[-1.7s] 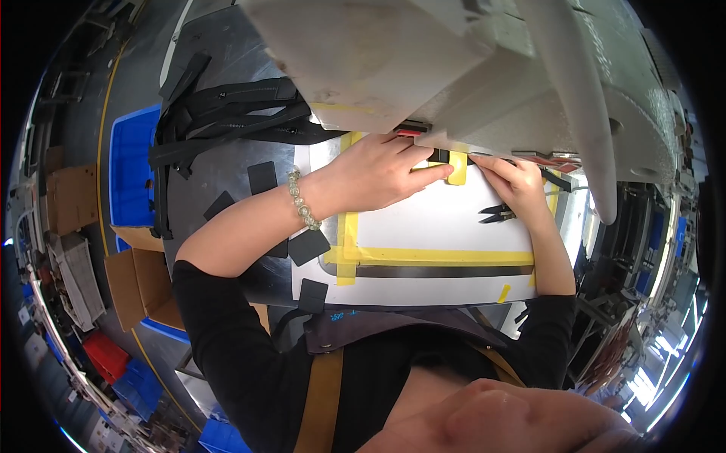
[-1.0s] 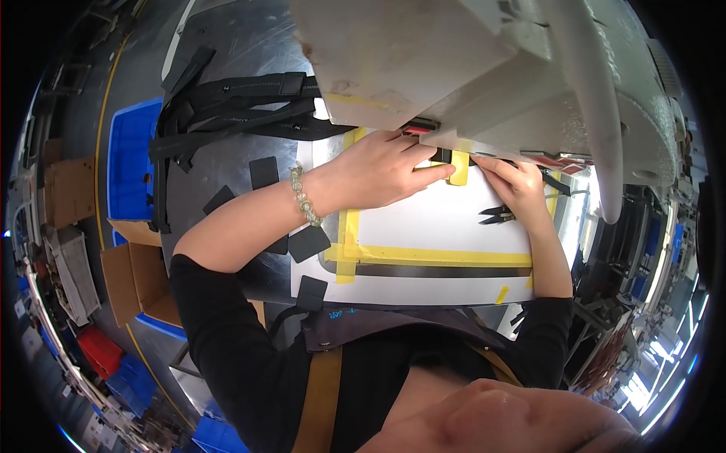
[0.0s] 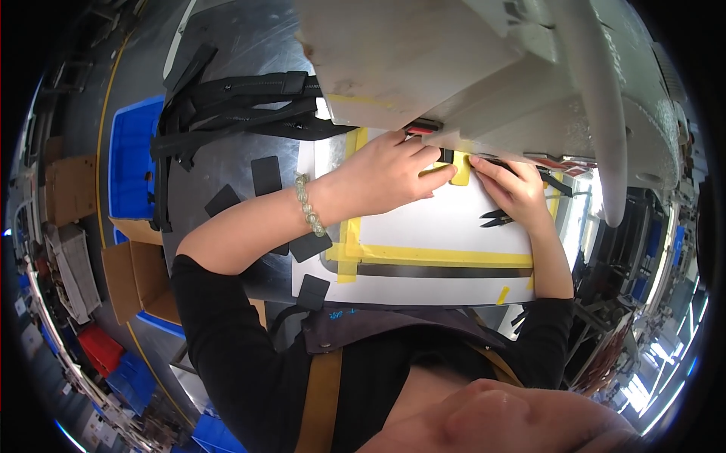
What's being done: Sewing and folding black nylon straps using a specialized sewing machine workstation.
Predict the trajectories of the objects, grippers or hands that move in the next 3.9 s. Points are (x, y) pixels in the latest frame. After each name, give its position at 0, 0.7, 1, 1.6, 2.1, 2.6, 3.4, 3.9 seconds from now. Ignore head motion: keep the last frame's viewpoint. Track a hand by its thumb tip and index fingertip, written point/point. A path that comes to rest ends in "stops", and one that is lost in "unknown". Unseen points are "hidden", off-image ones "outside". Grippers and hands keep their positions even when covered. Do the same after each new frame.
left hand: (426, 192)/(445, 171) (425, 202)/(445, 167) (423, 203)/(445, 168) (423, 206)/(445, 171) (424, 204)/(448, 171) (427, 204)/(449, 169) (405, 175)/(409, 158) (410, 178)/(408, 156)
right hand: (485, 176)/(480, 160) (472, 196)/(470, 168) (470, 195)/(472, 168) (486, 177)/(482, 165) (484, 178)/(478, 165) (478, 185)/(473, 170) (466, 191)/(475, 180) (480, 188)/(478, 172)

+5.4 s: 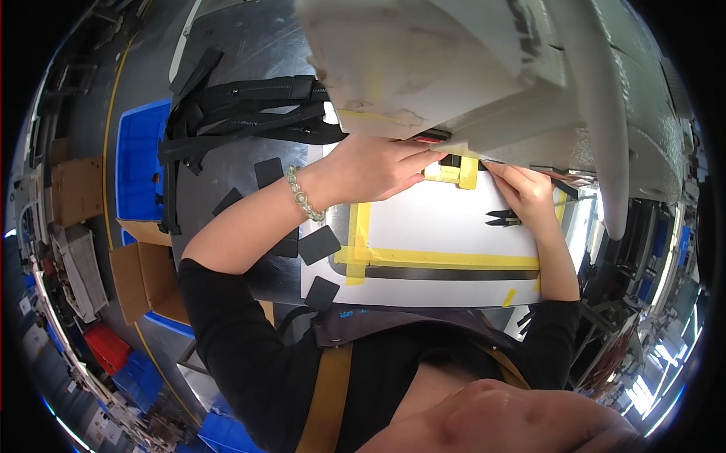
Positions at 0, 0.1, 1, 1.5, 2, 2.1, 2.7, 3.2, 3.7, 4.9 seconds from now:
black nylon strap: (482, 165) (482, 165) (479, 165) (479, 160) (477, 160) (476, 159) hidden hidden (451, 163) (444, 158)
left hand: (415, 183)/(445, 153) (415, 182)/(443, 154) (413, 183)/(436, 156) (415, 186)/(442, 155) (414, 189)/(453, 158) (410, 187)/(448, 157) (403, 184)/(422, 157) (409, 181)/(443, 156) (413, 182)/(441, 157) (410, 179)/(434, 150)
right hand: (496, 176)/(491, 163) (495, 176)/(491, 164) (491, 191)/(480, 175) (490, 190)/(480, 175) (483, 189)/(473, 173) (481, 190)/(473, 174) (475, 188)/(473, 176) (469, 189)/(473, 175) (468, 188)/(473, 174) (460, 186)/(460, 161)

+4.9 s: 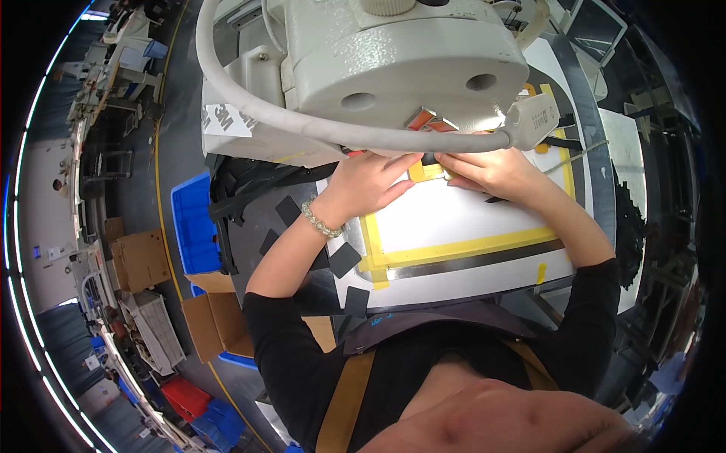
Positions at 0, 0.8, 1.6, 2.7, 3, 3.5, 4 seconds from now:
right hand: (455, 179)/(443, 157) (458, 182)/(448, 161) (456, 176)/(446, 158) (461, 179)/(456, 165) stops

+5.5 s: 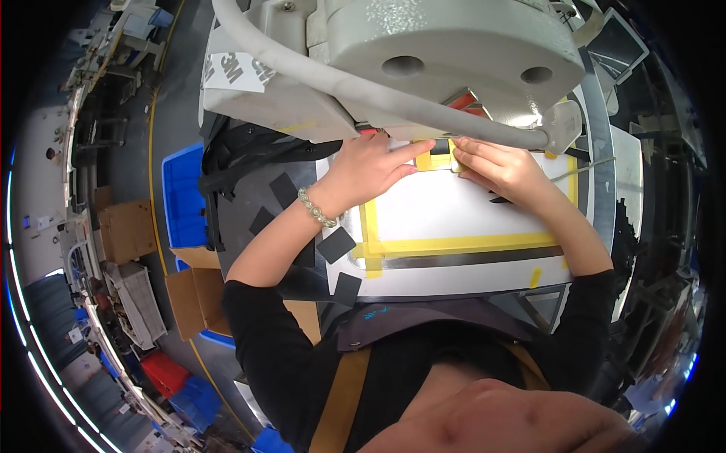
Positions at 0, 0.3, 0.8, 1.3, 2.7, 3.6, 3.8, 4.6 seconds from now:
black nylon strap: (441, 147) (442, 146) (440, 143) (440, 141) (525, 139) (533, 138) (534, 134) (526, 135)
left hand: (412, 170)/(429, 144) (419, 174)/(436, 146) (417, 170)/(433, 145) (415, 165)/(431, 140) (414, 166)/(427, 139) (409, 153)/(389, 123) (412, 153)/(386, 118) (370, 154)/(371, 127)

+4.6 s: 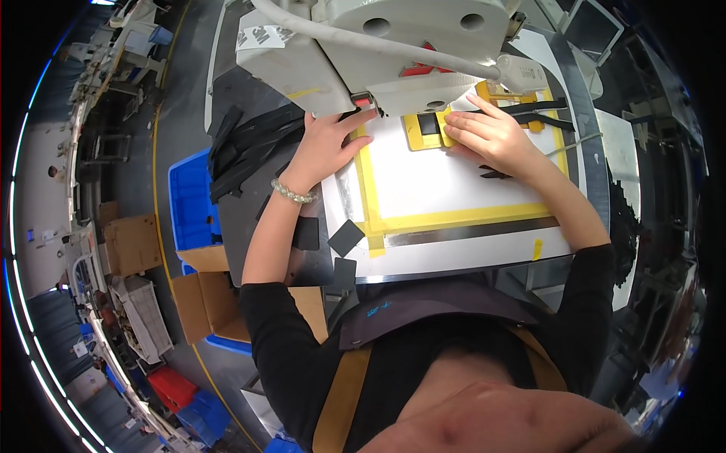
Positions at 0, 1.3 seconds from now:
black nylon strap: (508, 110) (455, 122)
left hand: (368, 142)/(367, 118) (383, 145)/(377, 141)
right hand: (455, 143)/(454, 129) (457, 112)/(466, 123)

